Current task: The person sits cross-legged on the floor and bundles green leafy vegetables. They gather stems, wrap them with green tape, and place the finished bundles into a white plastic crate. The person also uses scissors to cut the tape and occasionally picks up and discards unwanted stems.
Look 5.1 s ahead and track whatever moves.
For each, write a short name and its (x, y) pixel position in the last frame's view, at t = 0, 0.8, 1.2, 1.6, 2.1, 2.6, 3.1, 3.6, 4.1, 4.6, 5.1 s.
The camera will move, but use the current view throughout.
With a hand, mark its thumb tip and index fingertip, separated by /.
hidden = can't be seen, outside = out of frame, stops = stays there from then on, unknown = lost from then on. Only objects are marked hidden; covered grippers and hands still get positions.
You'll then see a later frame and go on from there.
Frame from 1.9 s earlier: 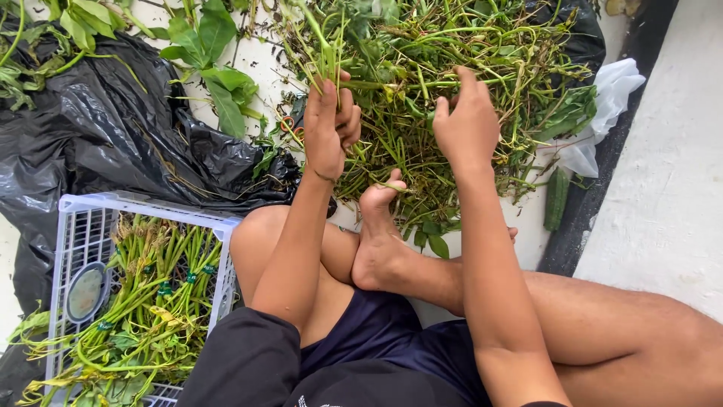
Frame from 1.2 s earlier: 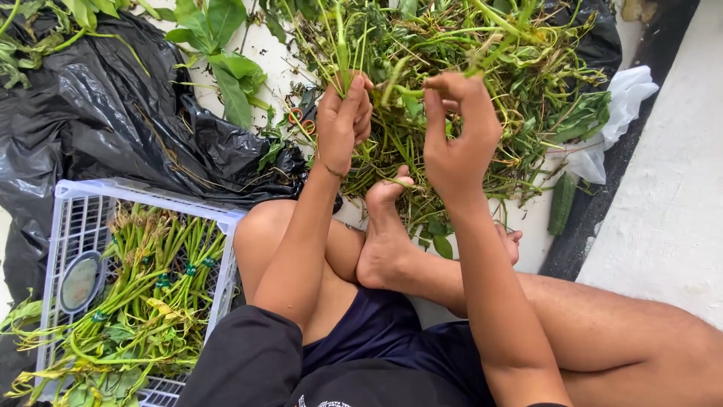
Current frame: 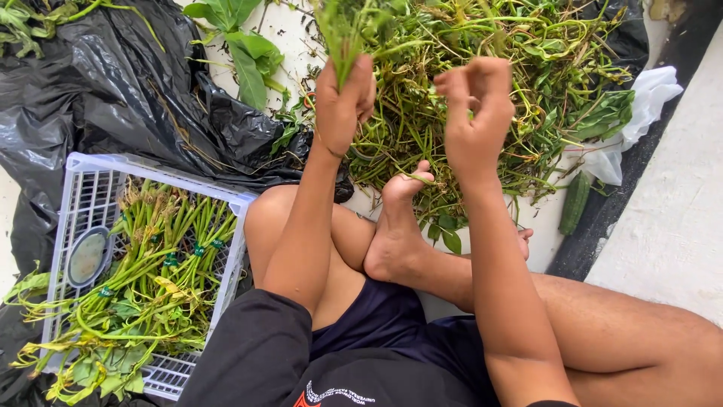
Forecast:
bunch of green leafy stems: (345, 51) (301, 38) (317, 42) (317, 43) (322, 42) (341, 43) (341, 43) (341, 48) (347, 44) (391, 56) (377, 61)
long green stem: hidden hidden (381, 109) (386, 104) (510, 56) (453, 76) hidden hidden hidden hidden hidden
thick green stem with root end: hidden hidden hidden hidden hidden hidden hidden hidden (462, 65) (470, 85) (451, 58)
left hand: (366, 63)/(376, 61) (318, 53)/(330, 47) (338, 58)/(340, 54) (339, 56)/(342, 55) (344, 55)/(348, 53) (363, 55)/(366, 54) (364, 55)/(365, 55) (364, 58)/(365, 61) (365, 57)/(371, 61) (390, 69)/(416, 89) (406, 91)/(410, 72)
right hand: (447, 76)/(458, 70) (591, 66)/(651, 48) (403, 145)/(410, 104) (414, 120)/(419, 119) (486, 55)/(496, 62) (457, 76)/(459, 65) (417, 100)/(418, 77) (392, 125)/(400, 100) (453, 77)/(463, 71) (459, 107)/(465, 102) (468, 89)/(471, 83)

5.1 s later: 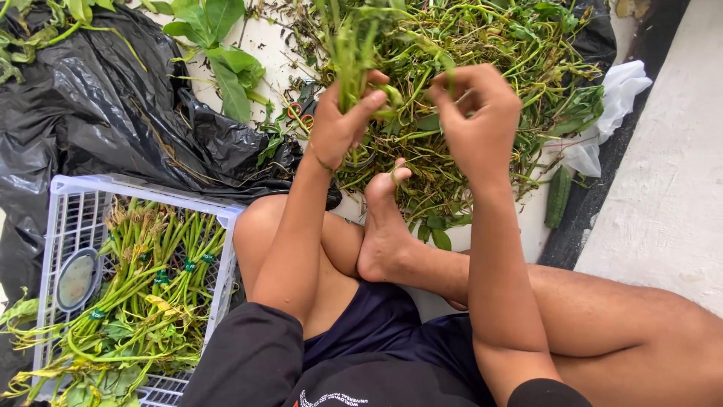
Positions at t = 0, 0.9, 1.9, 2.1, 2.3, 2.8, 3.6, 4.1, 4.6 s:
bunch of green leafy stems: (351, 70) (359, 77) (345, 68) (351, 69) (353, 74) (357, 74) (329, 73) stops
thick green stem with root end: (418, 62) (440, 65) (393, 101) (396, 95) (399, 93) (392, 92) (371, 108) (367, 116) (364, 114)
left hand: (380, 96)/(383, 78) (394, 125)/(387, 92) (361, 87)/(368, 85) (365, 90)/(375, 86) (379, 103)/(383, 94) (377, 94)/(383, 103) (375, 92)/(360, 77) (374, 91)/(365, 75) (366, 82)/(360, 73)
right hand: (438, 90)/(439, 84) (425, 85)/(438, 69) (397, 123)/(410, 74) (396, 113)/(415, 67) (396, 106)/(417, 71) (393, 112)/(398, 101) (380, 108)/(390, 87) (377, 118)/(386, 105) (406, 93)/(420, 99)

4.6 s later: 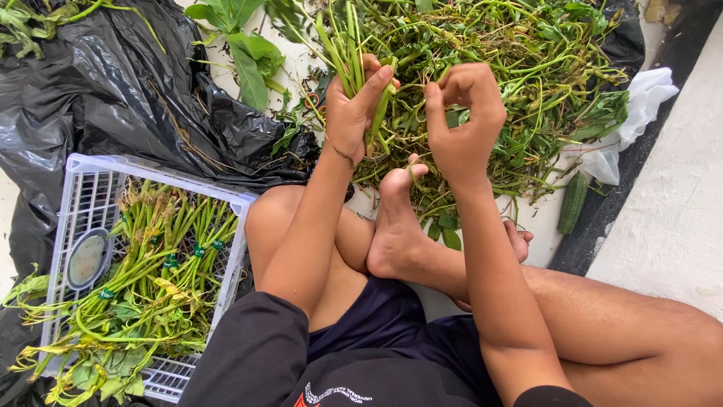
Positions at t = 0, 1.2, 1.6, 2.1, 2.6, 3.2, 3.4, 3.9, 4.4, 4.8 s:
bunch of green leafy stems: (350, 66) (348, 67) (362, 67) (344, 63) (342, 64) (362, 133) (343, 143) (325, 178) (303, 232) (307, 251)
thick green stem with root end: (382, 107) (386, 101) (398, 85) (389, 100) (380, 109) (373, 151) hidden hidden hidden hidden
left hand: (387, 75)/(380, 65) (383, 70)/(376, 59) (391, 76)/(392, 51) (370, 67)/(370, 47) (363, 70)/(368, 78) (349, 130)/(365, 154) (352, 130)/(358, 153) (373, 193)/(353, 189) (323, 229)/(330, 242) (332, 252)/(334, 257)
right hand: (428, 88)/(443, 94) (431, 78)/(435, 106) (400, 103)/(401, 99) (393, 119)/(398, 121) (383, 135)/(388, 136) (367, 196)/(370, 189) (364, 212)/(364, 194) (358, 235)/(374, 185) (445, 196)/(438, 187) (411, 237)/(435, 216)

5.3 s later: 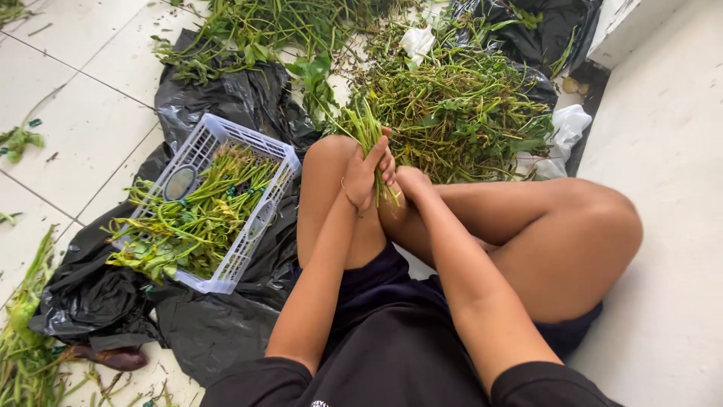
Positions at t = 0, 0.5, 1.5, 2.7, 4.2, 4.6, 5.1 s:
bunch of green leafy stems: (367, 130) (411, 111) (404, 58) stops
tangled clump of leafy greens: hidden hidden (467, 70) (459, 84) (469, 88) (488, 57) (479, 75)
left hand: (384, 137)/(391, 141) (425, 121)/(429, 123) (418, 63)/(414, 64) (412, 60)/(409, 64) stops
right hand: (391, 176)/(396, 180) (412, 179)/(405, 179) (457, 91)/(457, 85) (424, 117)/(438, 84) (426, 127)/(436, 108) (487, 74)/(489, 75) (430, 131)/(429, 105)

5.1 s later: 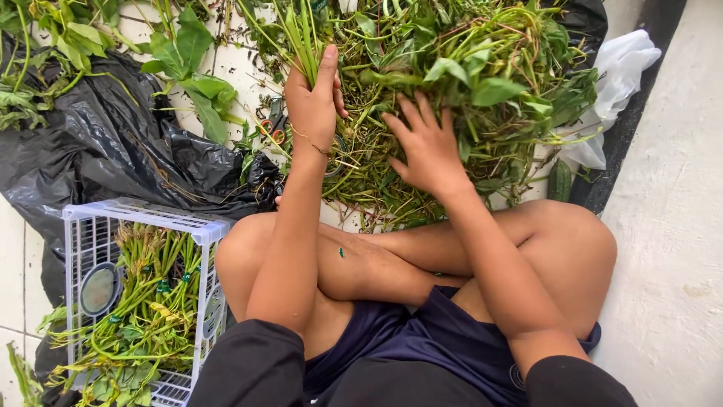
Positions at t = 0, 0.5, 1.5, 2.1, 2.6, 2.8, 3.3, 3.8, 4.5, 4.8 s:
bunch of green leafy stems: (307, 51) (304, 52) (382, 76) (310, 54) (354, 65) (378, 72) (388, 81) (344, 61) (328, 54) (323, 51)
tangled clump of leafy greens: (486, 68) (484, 55) (497, 65) (503, 62) (503, 62) (503, 62) (503, 62) (503, 62) (498, 73) (482, 78)
left hand: (330, 52)/(333, 67) (328, 54)/(329, 80) (388, 104)/(383, 106) (353, 59)/(363, 53) (404, 89)/(391, 98) (418, 96)/(398, 104) (407, 96)/(400, 103) (372, 72)/(369, 67) (353, 64)/(351, 52) (343, 65)/(337, 43)
right hand: (404, 157)/(392, 112) (451, 97)/(450, 73) (459, 99)/(467, 70) (421, 103)/(443, 82) (436, 108)/(426, 97) (425, 107)/(415, 104) (411, 109)/(416, 117) (453, 89)/(460, 100) (427, 111)/(469, 70) (443, 109)/(447, 93)

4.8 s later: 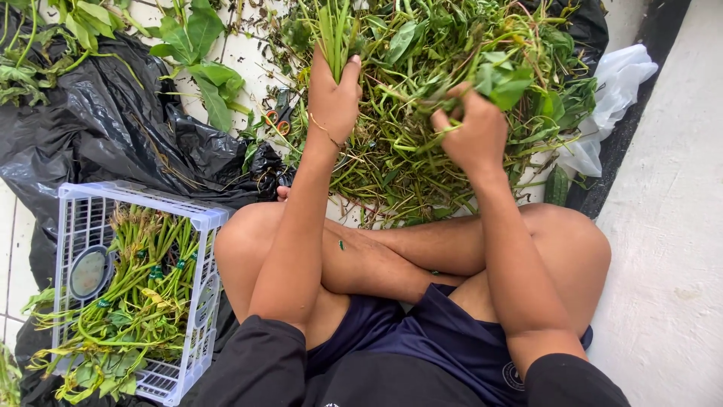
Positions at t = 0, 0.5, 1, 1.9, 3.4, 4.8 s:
bunch of green leafy stems: (336, 45) (324, 49) (321, 51) (380, 68) (387, 74) (366, 63)
tangled clump of leafy greens: (491, 81) (509, 69) (485, 89) stops
left hand: (354, 61)/(350, 38) (359, 52)/(347, 50) (352, 55)/(345, 48) (394, 114)/(365, 98) (389, 112)/(382, 105) (405, 85)/(386, 84)
right hand: (448, 111)/(453, 96) (414, 119)/(430, 83) (416, 124)/(417, 117) (403, 159)/(397, 132) (404, 137)/(404, 126) (427, 112)/(420, 100)

